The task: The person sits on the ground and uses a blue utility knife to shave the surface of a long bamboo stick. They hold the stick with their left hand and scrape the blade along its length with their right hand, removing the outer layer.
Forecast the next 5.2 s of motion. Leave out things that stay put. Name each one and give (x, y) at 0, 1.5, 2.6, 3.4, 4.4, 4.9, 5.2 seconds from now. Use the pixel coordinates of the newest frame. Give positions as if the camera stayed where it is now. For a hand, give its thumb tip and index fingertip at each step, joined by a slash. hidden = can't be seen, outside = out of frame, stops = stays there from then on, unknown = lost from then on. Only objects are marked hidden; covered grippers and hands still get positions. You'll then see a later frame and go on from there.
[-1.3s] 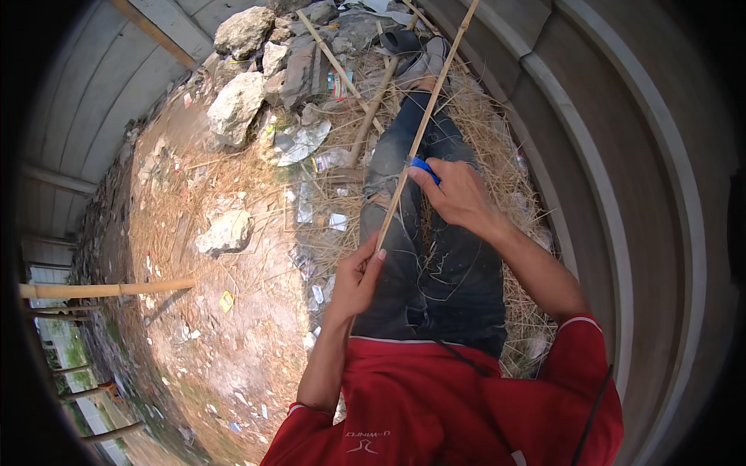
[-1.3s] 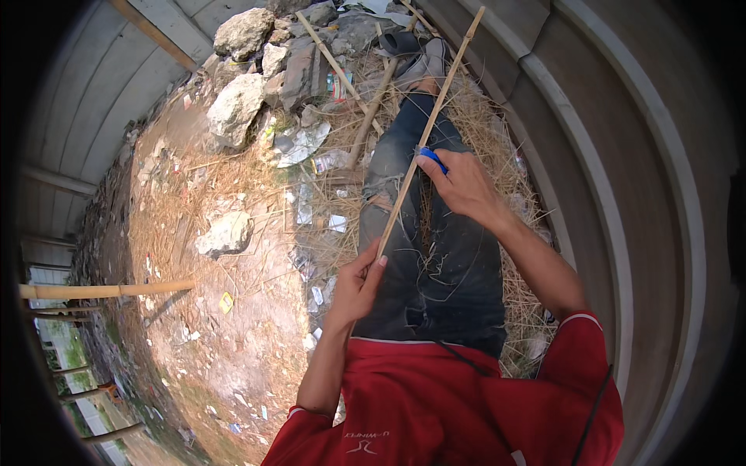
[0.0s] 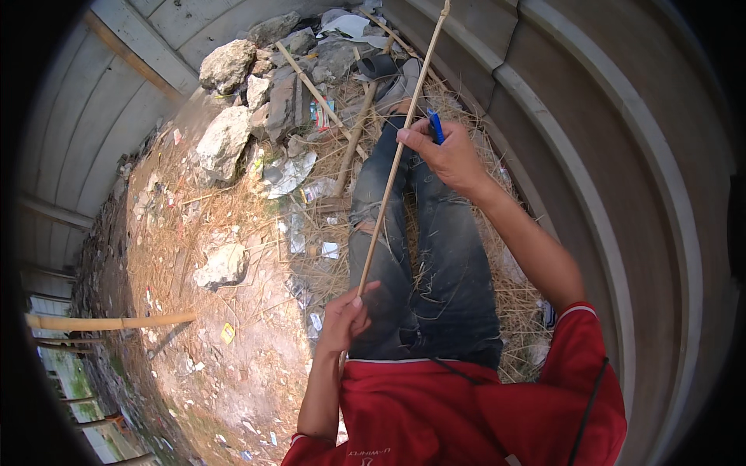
long thin bamboo strip: (389, 184) (356, 193) (368, 202) (386, 185) (384, 168) (370, 156) (373, 151)
blue utility knife: (436, 127) (367, 248) (376, 220) (429, 119) (491, 43) (427, 80) (437, 73)
left hand: (358, 296)/(377, 284) (348, 274)/(359, 257) (363, 296)/(353, 278) (366, 307)/(365, 289) (329, 336)/(328, 332) (349, 301)/(342, 282) (366, 249)/(343, 227)
right hand: (401, 134)/(407, 146) (361, 251)/(382, 238) (367, 228)/(393, 227) (397, 124)/(399, 132) (451, 30)/(449, 42) (385, 91)/(389, 98) (393, 75)/(398, 85)

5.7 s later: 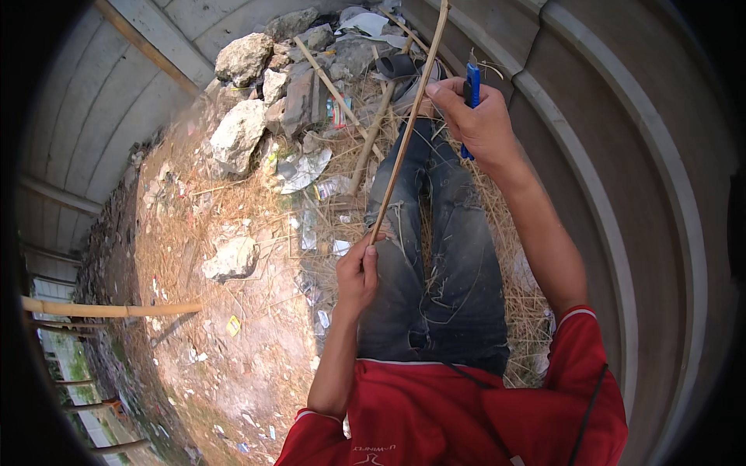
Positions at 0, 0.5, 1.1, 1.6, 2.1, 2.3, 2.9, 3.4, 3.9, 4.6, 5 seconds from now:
long thin bamboo strip: (397, 163) (380, 176) (377, 175) (379, 175) (375, 187) (400, 208) (366, 184) (382, 185) (411, 195) (411, 200) (405, 197)
blue utility knife: (472, 89) (383, 214) (382, 202) (408, 101) (384, 191) (447, 102) (398, 221) (437, 174) (442, 157) (436, 160) (409, 202)
left hand: (372, 246)/(376, 232) (369, 240)/(372, 227) (363, 248)/(361, 235) (353, 258)/(352, 246) (357, 268)/(356, 257) (368, 287)/(367, 276) (368, 247)/(372, 257) (367, 253)/(384, 262) (387, 277)/(392, 260) (376, 280)/(373, 265) (377, 275)/(375, 259)
right hand: (430, 88)/(432, 101) (381, 220)/(404, 211) (378, 213)/(403, 197) (403, 105)/(424, 111) (381, 202)/(405, 188) (440, 103)/(462, 110) (395, 231)/(413, 215) (417, 182)/(432, 185) (416, 159)/(424, 169) (439, 162)/(444, 175) (411, 202)/(426, 211)

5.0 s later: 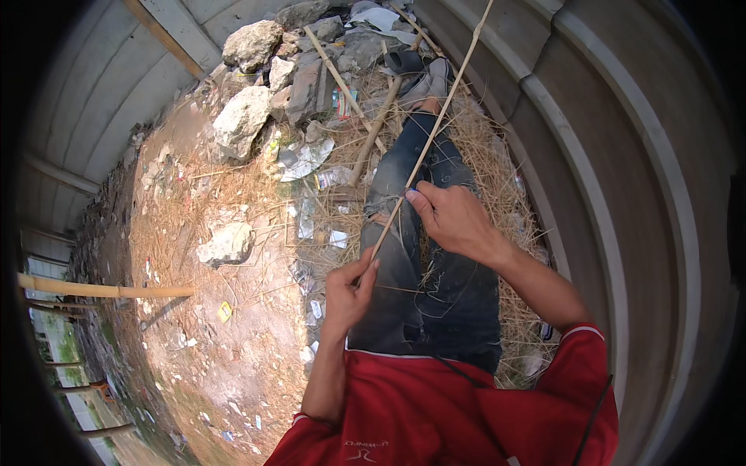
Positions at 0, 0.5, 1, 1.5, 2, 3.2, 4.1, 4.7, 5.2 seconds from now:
long thin bamboo strip: (407, 189) (397, 192) (388, 184) (383, 185) (406, 175) (378, 229) (383, 267) (379, 267) (394, 275)
blue utility knife: (411, 193) (398, 208) (399, 190) (399, 174) (459, 111) (423, 158) (457, 184) (425, 218) (475, 122)
left hand: (375, 265)/(373, 249) (377, 260)/(372, 245) (377, 252)/(373, 239) (374, 249)/(374, 236) (365, 265)/(361, 251) (380, 217)/(383, 186) (393, 264)/(387, 234) (386, 265)/(377, 239) (397, 282)/(388, 250)
right hand: (414, 193)/(427, 203) (400, 207)/(416, 218) (398, 193)/(410, 199) (398, 182)/(405, 189) (432, 111)/(439, 126) (394, 166)/(406, 176) (446, 190)/(463, 199) (417, 228)/(438, 224) (466, 125)/(475, 143)

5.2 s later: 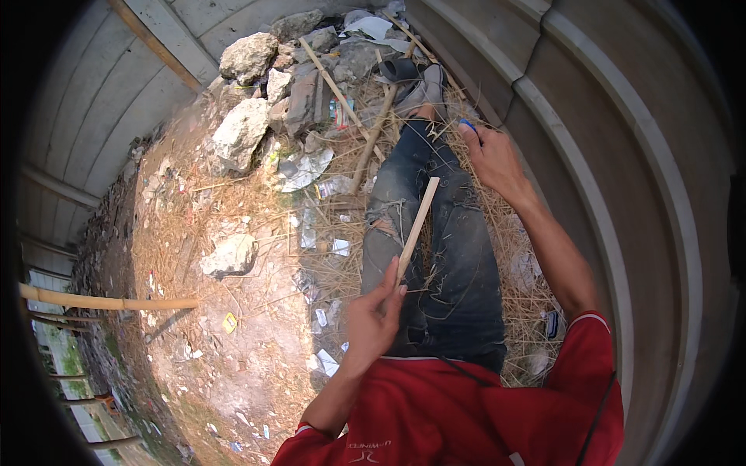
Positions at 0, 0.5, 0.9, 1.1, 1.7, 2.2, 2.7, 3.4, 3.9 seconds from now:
long thin bamboo strip: (396, 280) (385, 262) (380, 294) (370, 285) (423, 294) (379, 294) (340, 290) (307, 282) (298, 287)
blue utility knife: (469, 127) (412, 231) (516, 124) (505, 170) (464, 249) (437, 287) (429, 214) (404, 245) (421, 232)
left hand: (399, 286)/(390, 255) (387, 265)/(383, 235) (380, 308)/(373, 286) (375, 302)/(362, 278) (424, 309)/(417, 282) (385, 298)/(378, 272) (341, 296)/(340, 274) (310, 285)/(311, 263) (300, 288)/(302, 265)
right hand: (460, 131)/(469, 147) (407, 241)/(425, 232) (516, 124)/(516, 145) (505, 171)/(503, 198) (443, 250)/(438, 242) (422, 299)/(422, 287) (414, 226)/(426, 224) (402, 256)/(410, 244) (420, 236)/(420, 220)

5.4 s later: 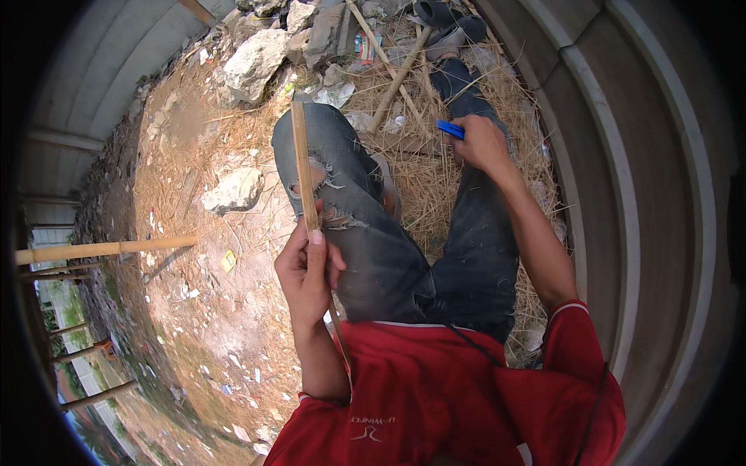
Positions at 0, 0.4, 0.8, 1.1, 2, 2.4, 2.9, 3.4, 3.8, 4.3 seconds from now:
long thin bamboo strip: (314, 231) (308, 229) (322, 223) (319, 229) (369, 119) (427, 72) (427, 97) (428, 100) (407, 106) (417, 104)
blue utility knife: (451, 129) (423, 109) (352, 125) (335, 142) (468, 11) (475, 13) (464, 58) outside (443, 56) outside
left hand: (316, 231)/(318, 204) (314, 231)/(316, 204) (331, 225)/(325, 200) (329, 234)/(320, 208) (368, 76)/(383, 65) (443, 53)/(432, 35) (443, 83)/(434, 66) (448, 90)/(439, 69) (426, 82)/(414, 59) (433, 90)/(435, 74)
right hand: (435, 151)/(443, 142) (410, 121)/(420, 117) (325, 151)/(322, 125) (321, 154)/(314, 138) (441, 24)/(458, 14) (462, 13)/(472, 31) (455, 61)/(476, 69) outside/(507, 17) (438, 55)/(460, 66) outside/(507, 13)

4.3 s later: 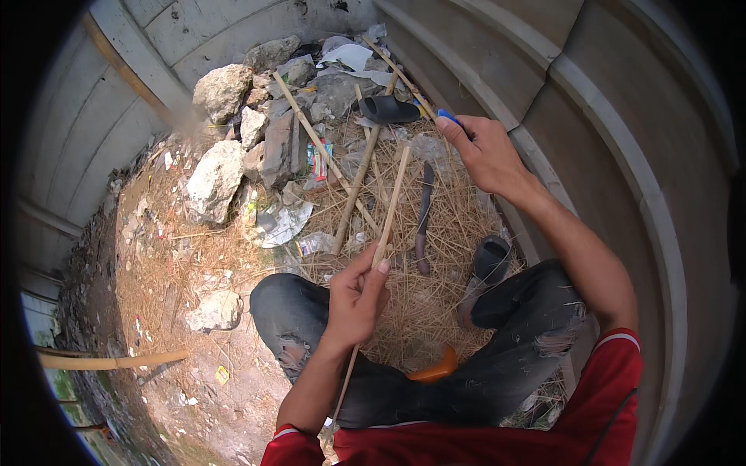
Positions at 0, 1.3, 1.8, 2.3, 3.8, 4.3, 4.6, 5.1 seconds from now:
blue utility knife: (451, 121) (411, 170) (390, 240) (403, 197) (405, 198) (429, 138) (420, 177) (427, 136)
left hand: (385, 264)/(386, 236) (386, 243)/(390, 225) (367, 250)/(384, 234) (368, 257)/(387, 243) (382, 263)/(376, 236) (386, 273)/(382, 242) (381, 261)/(370, 231) (384, 271)/(372, 238)
right hand: (437, 121)/(454, 144) (404, 176)/(428, 178) (387, 244)/(408, 240) (394, 207)/(416, 210) (393, 212)/(417, 207) (415, 153)/(438, 159) (404, 193)/(430, 192) (411, 146)/(434, 156)

